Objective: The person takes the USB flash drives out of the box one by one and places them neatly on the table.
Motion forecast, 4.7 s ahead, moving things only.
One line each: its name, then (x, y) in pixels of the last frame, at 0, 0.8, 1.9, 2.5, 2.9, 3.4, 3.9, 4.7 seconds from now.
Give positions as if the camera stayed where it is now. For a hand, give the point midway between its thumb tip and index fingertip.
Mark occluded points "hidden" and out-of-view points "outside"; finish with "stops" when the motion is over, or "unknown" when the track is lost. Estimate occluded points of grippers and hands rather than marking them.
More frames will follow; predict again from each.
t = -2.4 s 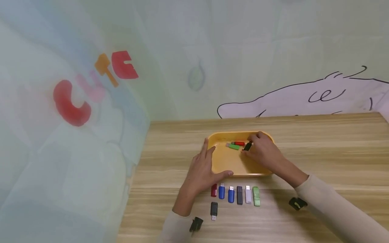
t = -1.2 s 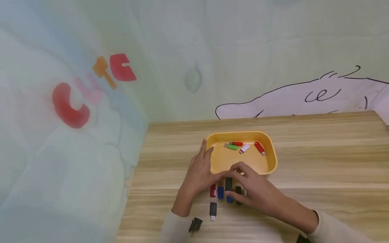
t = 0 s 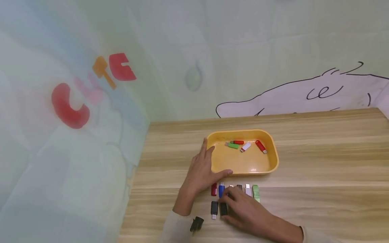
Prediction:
right hand: (212, 209) (211, 211) (210, 207) (223, 172) (233, 153) (236, 145) (238, 147) (237, 149)

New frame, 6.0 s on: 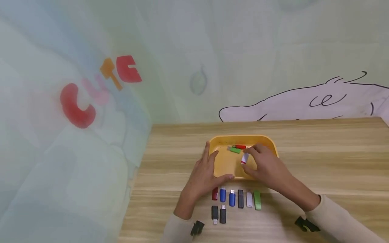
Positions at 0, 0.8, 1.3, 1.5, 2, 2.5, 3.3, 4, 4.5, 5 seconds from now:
white and pink USB flash drive: (244, 159) (235, 186) (234, 199) (234, 204) (234, 214) (232, 222) stops
right hand: (236, 159) (224, 185) (224, 198) (225, 204) (224, 213) (221, 221) (221, 219) (228, 185) (239, 159) (249, 152)

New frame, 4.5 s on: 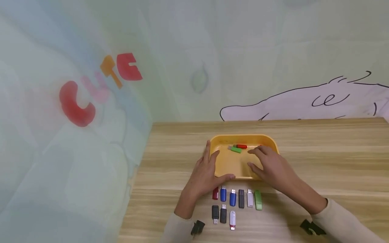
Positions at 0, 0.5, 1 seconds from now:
right hand: (241, 159) (250, 152) (250, 156)

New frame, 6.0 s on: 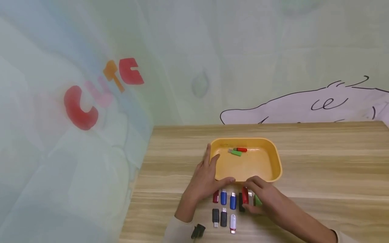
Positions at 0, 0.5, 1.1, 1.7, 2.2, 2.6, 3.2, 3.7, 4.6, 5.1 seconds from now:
red USB flash drive: (245, 195) (245, 205) (244, 215) (242, 223) stops
right hand: (233, 194) (233, 204) (233, 215) (229, 224) (229, 227) (229, 227) (228, 227) (230, 225) (234, 202) (235, 184)

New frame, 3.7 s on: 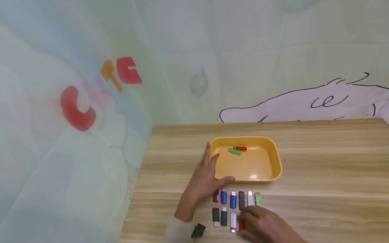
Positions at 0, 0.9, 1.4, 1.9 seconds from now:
right hand: (230, 224) (234, 202) (235, 183) (237, 166)

